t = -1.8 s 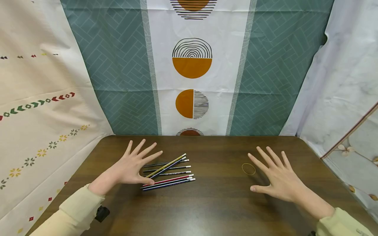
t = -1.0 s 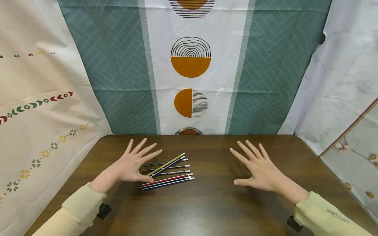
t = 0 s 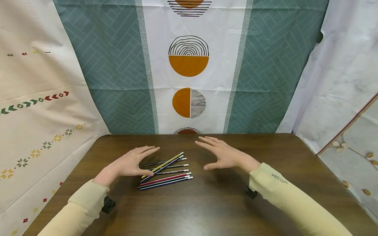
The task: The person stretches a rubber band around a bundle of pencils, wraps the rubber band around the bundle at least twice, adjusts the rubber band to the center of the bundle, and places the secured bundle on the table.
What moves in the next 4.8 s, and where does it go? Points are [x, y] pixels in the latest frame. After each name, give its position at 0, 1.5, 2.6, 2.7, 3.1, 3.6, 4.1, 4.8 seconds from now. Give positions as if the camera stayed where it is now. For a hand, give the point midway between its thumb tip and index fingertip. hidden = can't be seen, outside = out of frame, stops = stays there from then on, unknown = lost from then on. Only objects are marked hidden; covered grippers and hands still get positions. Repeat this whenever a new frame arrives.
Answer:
left hand: [154, 162] [157, 172] [158, 176] stops
right hand: [198, 155] [178, 161] [182, 174] stops

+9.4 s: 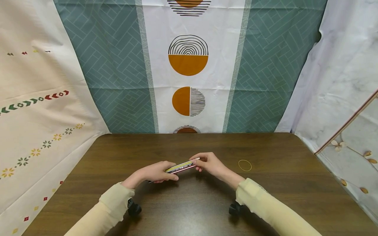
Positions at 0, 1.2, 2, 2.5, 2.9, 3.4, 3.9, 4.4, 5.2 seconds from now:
bundle of pencils: [174, 170] [183, 166] [183, 165] [186, 165] stops
left hand: [175, 178] [187, 171] [188, 169] [190, 170] [190, 171] [190, 172] [191, 174] [191, 171] [192, 169]
right hand: [189, 162] [195, 153] [197, 153] [198, 153] [199, 155] [198, 152] [197, 152] [199, 150] [200, 149]

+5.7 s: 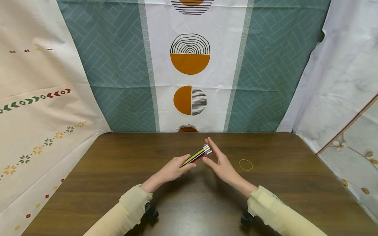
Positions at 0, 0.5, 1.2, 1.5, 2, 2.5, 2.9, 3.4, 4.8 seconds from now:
left hand: [193, 166] [193, 167] [194, 168] [193, 169] [194, 172] [196, 176] [196, 173] [197, 171] [198, 169]
right hand: [203, 148] [203, 152] [202, 153] [203, 154] [202, 154] [202, 156] [202, 156] [202, 150] [205, 152]

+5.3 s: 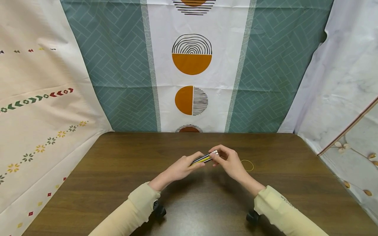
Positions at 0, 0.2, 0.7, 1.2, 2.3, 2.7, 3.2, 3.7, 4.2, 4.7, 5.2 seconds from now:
right hand: [208, 154] [209, 154] [211, 150] [211, 152] [236, 154] [241, 161] [245, 169] [247, 170] [242, 169] [249, 165] [240, 163]

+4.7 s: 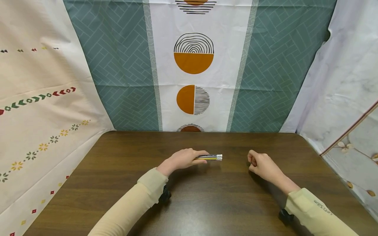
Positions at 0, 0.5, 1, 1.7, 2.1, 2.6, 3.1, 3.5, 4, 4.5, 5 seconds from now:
bundle of pencils: [197, 158] [198, 159] [199, 159] [199, 158] [200, 157] [205, 150] [203, 146] [200, 145] [202, 144] [201, 149] [197, 153]
yellow rubber band: [249, 165] [242, 164] [232, 164] [223, 157] [217, 157] [220, 152] [219, 152] [219, 150] [221, 145] [221, 144] [215, 146]
left hand: [206, 161] [207, 162] [208, 162] [208, 162] [209, 162] [216, 152] [213, 144] [210, 141] [211, 140] [210, 148] [206, 152]
right hand: [251, 164] [242, 162] [232, 166] [217, 156] [214, 158] [216, 160] [212, 168] [214, 162] [224, 144] [223, 140] [219, 143]

